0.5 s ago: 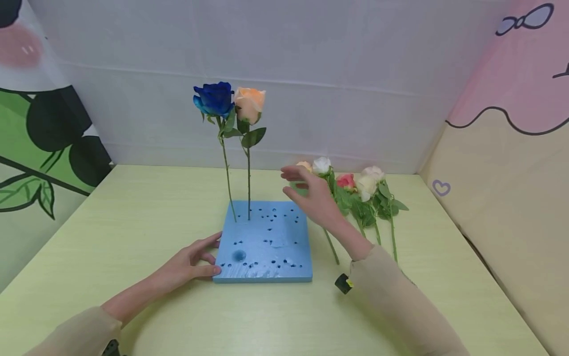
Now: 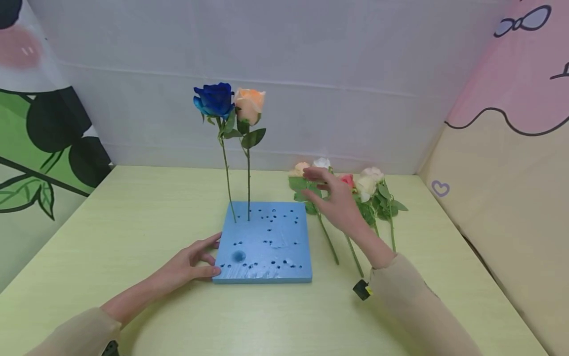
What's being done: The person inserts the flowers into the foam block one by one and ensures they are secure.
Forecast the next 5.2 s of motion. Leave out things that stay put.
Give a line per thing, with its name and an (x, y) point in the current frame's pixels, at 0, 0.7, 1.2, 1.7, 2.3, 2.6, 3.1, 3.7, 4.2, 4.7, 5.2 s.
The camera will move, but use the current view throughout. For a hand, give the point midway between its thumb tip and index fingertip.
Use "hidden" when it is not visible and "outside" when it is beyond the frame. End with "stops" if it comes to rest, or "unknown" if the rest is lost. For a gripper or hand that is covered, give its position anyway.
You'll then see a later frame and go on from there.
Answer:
right hand: (295, 181) (333, 187) (356, 192) (371, 196) (386, 203) (387, 208) (382, 216) (381, 223) stops

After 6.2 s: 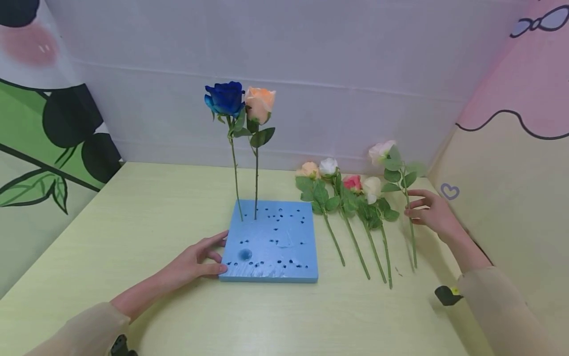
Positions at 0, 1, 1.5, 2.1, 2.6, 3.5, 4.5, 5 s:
pale pink rose: (382, 152) (373, 111) (362, 94) (339, 79) (318, 74) (308, 69) (337, 73) (327, 78)
right hand: (396, 200) (383, 181) (369, 172) (342, 166) (323, 165) (306, 164) (285, 161) (276, 163)

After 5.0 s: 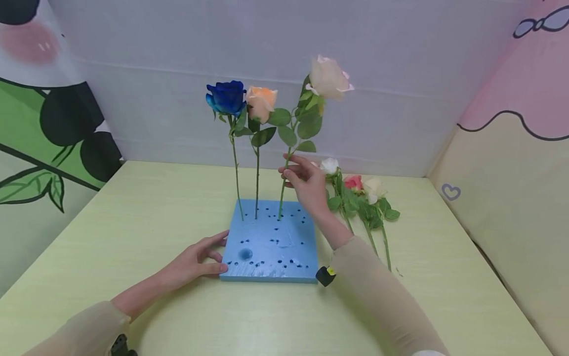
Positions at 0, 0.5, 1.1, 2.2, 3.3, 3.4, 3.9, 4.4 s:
pale pink rose: (329, 77) (327, 79) (325, 83) (275, 101) (281, 103) (282, 103) (273, 101) (269, 98)
right hand: (277, 163) (274, 164) (273, 170) (270, 184) stops

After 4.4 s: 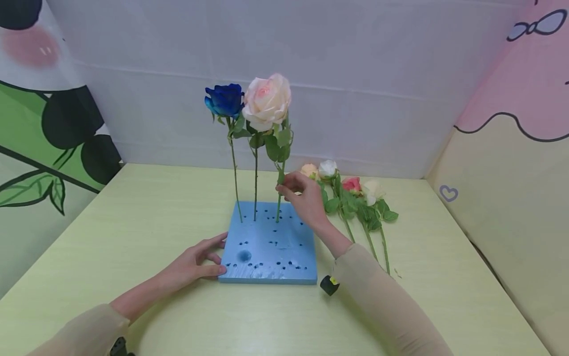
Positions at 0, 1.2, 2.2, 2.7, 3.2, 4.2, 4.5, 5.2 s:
right hand: (271, 185) (269, 186) (279, 186) (296, 187) (313, 191) (343, 201) (351, 202) (366, 208)

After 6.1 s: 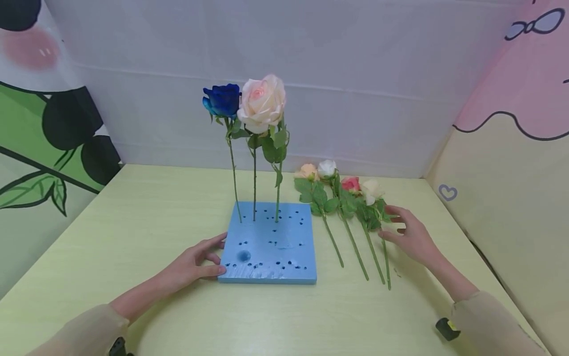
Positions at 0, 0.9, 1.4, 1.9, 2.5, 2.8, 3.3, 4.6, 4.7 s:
cream rose: (372, 190) (372, 190) (372, 190) (368, 189) (371, 189) (376, 174) (370, 148) (368, 109) (363, 108)
right hand: (374, 219) (372, 227) (370, 231) (373, 229) (374, 230) (376, 218) (368, 198) (333, 177) (327, 177)

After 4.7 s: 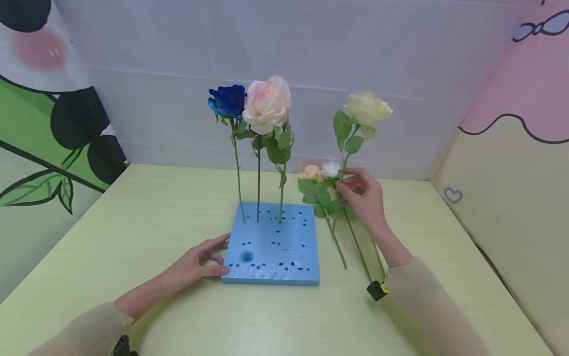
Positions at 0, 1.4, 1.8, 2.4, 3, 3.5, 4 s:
cream rose: (367, 110) (344, 115) (341, 119) (341, 124) (339, 126) stops
right hand: (331, 178) (304, 177) (302, 179) (302, 184) (301, 186) stops

